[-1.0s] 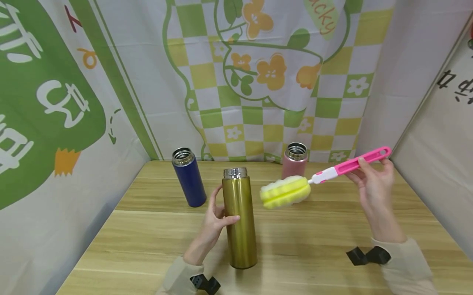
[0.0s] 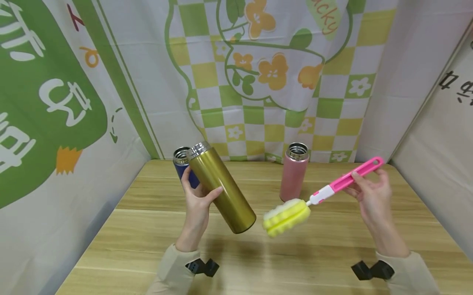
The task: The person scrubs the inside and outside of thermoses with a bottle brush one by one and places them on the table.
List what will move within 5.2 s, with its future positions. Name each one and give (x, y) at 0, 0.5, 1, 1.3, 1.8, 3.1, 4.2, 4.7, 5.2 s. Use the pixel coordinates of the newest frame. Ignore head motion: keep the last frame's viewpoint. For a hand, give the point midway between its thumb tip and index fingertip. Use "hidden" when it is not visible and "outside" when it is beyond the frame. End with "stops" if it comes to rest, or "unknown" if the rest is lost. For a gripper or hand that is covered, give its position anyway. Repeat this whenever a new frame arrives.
gold thermos: (222, 188) (226, 187) (233, 187) (233, 184) (231, 186) (232, 181) (226, 178) stops
pink-handled bottle brush with yellow sponge: (324, 193) (317, 196) (307, 197) (301, 201) (309, 203) (338, 200) (344, 204) (346, 206) (349, 206)
left hand: (201, 176) (205, 175) (210, 175) (210, 175) (210, 178) (221, 173) (217, 172) (216, 176) (227, 180)
right hand: (351, 168) (343, 168) (335, 173) (326, 176) (335, 176) (369, 181) (374, 187) (377, 188) (381, 189)

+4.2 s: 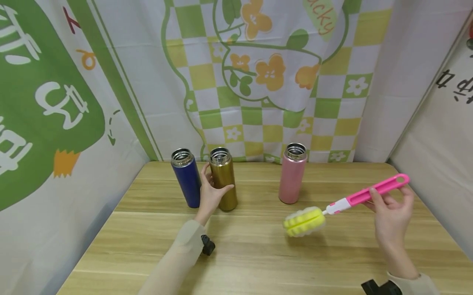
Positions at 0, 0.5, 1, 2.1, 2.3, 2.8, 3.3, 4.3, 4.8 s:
pink thermos: (293, 174) (293, 174) (293, 174) (293, 174) (293, 174) (293, 174) (292, 176) (275, 206) (267, 216)
pink-handled bottle brush with yellow sponge: (342, 204) (345, 205) (348, 206) (358, 209) (359, 210) (358, 210) (359, 209) (358, 206) (354, 203)
left hand: (215, 173) (215, 177) (225, 181) (273, 175) (276, 173) (284, 168) (283, 169) (267, 198) (258, 208)
right hand: (373, 186) (375, 188) (379, 189) (390, 189) (390, 189) (390, 191) (392, 190) (392, 186) (387, 183)

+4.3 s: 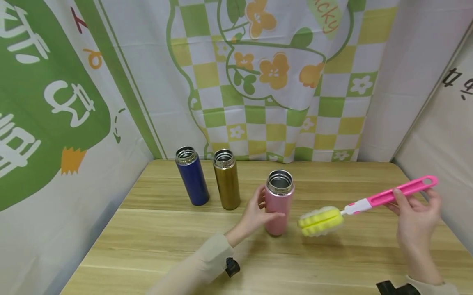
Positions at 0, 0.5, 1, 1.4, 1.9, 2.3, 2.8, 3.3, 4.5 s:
pink thermos: (278, 204) (270, 214) stops
pink-handled bottle brush with yellow sponge: (362, 205) (358, 202) (358, 192) (365, 178) (363, 163) (345, 154) (325, 140) (307, 135) (274, 154)
left hand: (270, 197) (261, 206) stops
right hand: (396, 185) (392, 182) (394, 173) (404, 159) (403, 145) (384, 132) (360, 101) (325, 87) (270, 113)

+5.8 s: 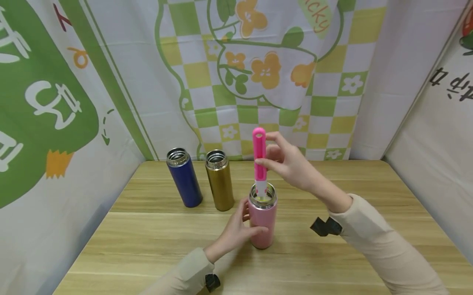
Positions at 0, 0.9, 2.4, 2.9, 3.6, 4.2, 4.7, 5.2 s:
pink thermos: (262, 217) (263, 217) (238, 218) (238, 217) (235, 217) (233, 219) (240, 219) (239, 220)
pink-handled bottle brush with yellow sponge: (261, 184) (264, 193) (286, 195) (303, 191) (299, 190) (287, 195) (273, 202) (275, 202)
left hand: (254, 209) (254, 209) (238, 216) stops
right hand: (252, 153) (257, 170) (314, 173) (334, 171) (329, 169) (312, 175) (289, 190) (299, 185)

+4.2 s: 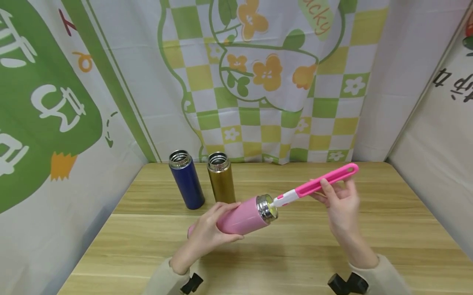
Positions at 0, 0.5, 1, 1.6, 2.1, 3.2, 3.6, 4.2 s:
pink thermos: (235, 220) (242, 220) (241, 221) (239, 222) (239, 225) (240, 225) (246, 227) (245, 227)
pink-handled bottle brush with yellow sponge: (289, 197) (275, 204) (277, 204) (289, 200) (302, 197) (293, 201) (279, 210) (280, 210)
left hand: (236, 220) (241, 219) (239, 220) (237, 222) (237, 224) (240, 225) stops
right hand: (314, 177) (291, 192) (301, 186) (318, 179) (331, 176) (318, 182) (296, 196) (306, 194)

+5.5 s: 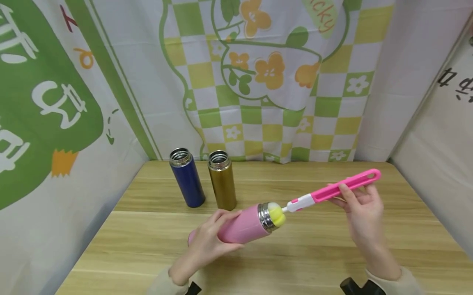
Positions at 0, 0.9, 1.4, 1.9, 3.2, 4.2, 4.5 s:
pink thermos: (236, 229) (232, 228) (239, 227) (240, 227) (233, 230) (230, 231) (226, 231)
pink-handled bottle brush with yellow sponge: (305, 201) (288, 207) (277, 214) (280, 212) (306, 203) (322, 201) hidden
left hand: (236, 228) (233, 227) (238, 227) (238, 227) (233, 228) (229, 230) (224, 228)
right hand: (335, 181) (315, 192) (296, 202) (307, 197) (338, 183) (354, 183) unknown

